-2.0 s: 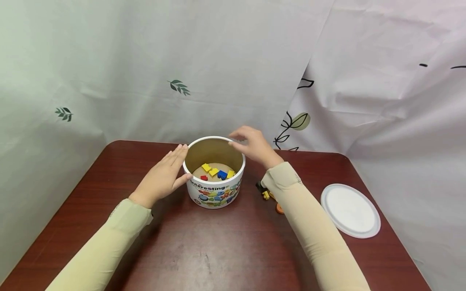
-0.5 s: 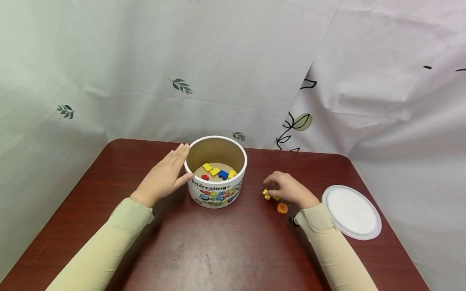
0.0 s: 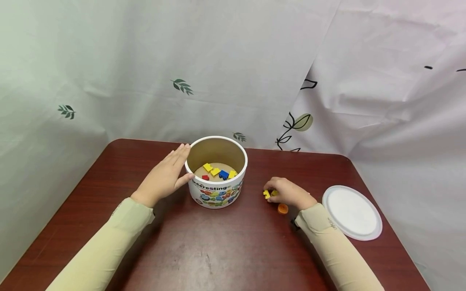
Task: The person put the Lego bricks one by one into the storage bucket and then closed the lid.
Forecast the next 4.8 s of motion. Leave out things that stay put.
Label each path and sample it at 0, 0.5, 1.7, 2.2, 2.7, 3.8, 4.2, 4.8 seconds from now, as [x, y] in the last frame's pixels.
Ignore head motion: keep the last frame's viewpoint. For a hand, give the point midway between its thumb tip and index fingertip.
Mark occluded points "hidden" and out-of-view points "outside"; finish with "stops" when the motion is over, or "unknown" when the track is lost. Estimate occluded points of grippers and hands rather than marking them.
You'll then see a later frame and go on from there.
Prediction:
small yellow Lego brick: [267, 195] [265, 193] [263, 165] [256, 154] [243, 145] hidden hidden hidden
right hand: [264, 198] [262, 197] [261, 168] [253, 156] [239, 147] [238, 144] [257, 154] [270, 181]

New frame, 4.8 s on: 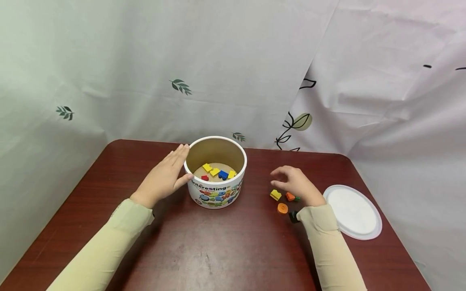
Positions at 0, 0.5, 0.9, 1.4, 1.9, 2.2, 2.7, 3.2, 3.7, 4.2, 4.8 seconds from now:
wide yellow Lego brick: [276, 195] [275, 195] [275, 194] [274, 194] [270, 185] [268, 177] [269, 166] [264, 154] [251, 147] [238, 145] [226, 160]
right hand: [269, 181] [274, 192] [274, 196] [273, 196] [269, 187] [267, 179] [269, 169] [262, 156] [249, 147] [236, 146] [227, 146]

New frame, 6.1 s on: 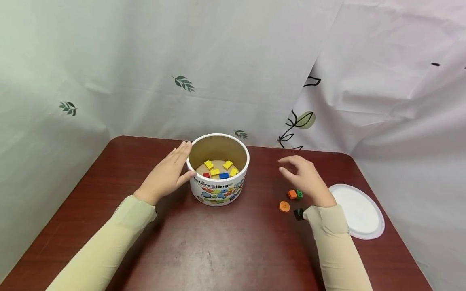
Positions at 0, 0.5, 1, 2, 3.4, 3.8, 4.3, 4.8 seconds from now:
white Lego brick: [307, 191] [307, 191] [302, 189] [304, 189] [292, 168] [284, 162] [269, 153] [249, 145]
right hand: [278, 167] [299, 179] [304, 191] [306, 194] [293, 172] [284, 166] [267, 156] [246, 147]

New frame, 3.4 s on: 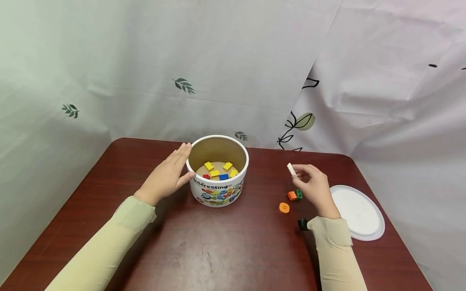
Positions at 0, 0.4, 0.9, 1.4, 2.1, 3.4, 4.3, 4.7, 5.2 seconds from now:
white Lego brick: [291, 169] [283, 163] [268, 154] [248, 146] [229, 152] [218, 170] stops
right hand: [292, 173] [283, 167] [266, 157] [245, 148] [230, 150] [281, 170] [296, 197] [298, 198] [298, 192]

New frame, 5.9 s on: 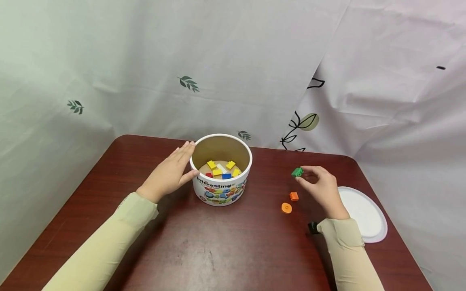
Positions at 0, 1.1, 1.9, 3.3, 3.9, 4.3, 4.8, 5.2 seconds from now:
green Lego brick: [298, 172] [280, 147] [248, 142] hidden hidden hidden hidden hidden
right hand: [298, 175] [280, 147] [247, 144] [220, 153] [255, 155] [272, 168] [287, 186] [290, 196]

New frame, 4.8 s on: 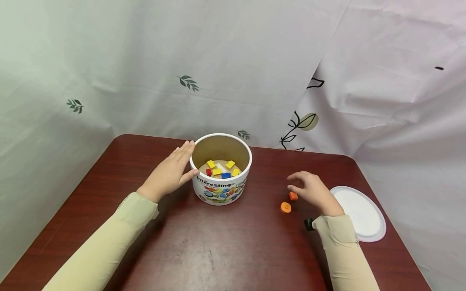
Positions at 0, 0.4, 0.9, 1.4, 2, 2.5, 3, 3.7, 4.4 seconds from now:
square orange Lego brick: [293, 196] [293, 195] [294, 195] [292, 194] [289, 186] [282, 180] [273, 170] [260, 154] [244, 150]
right hand: [287, 186] [290, 195] [290, 198] [290, 197] [286, 190] [279, 182] [270, 172] [257, 156] [239, 151]

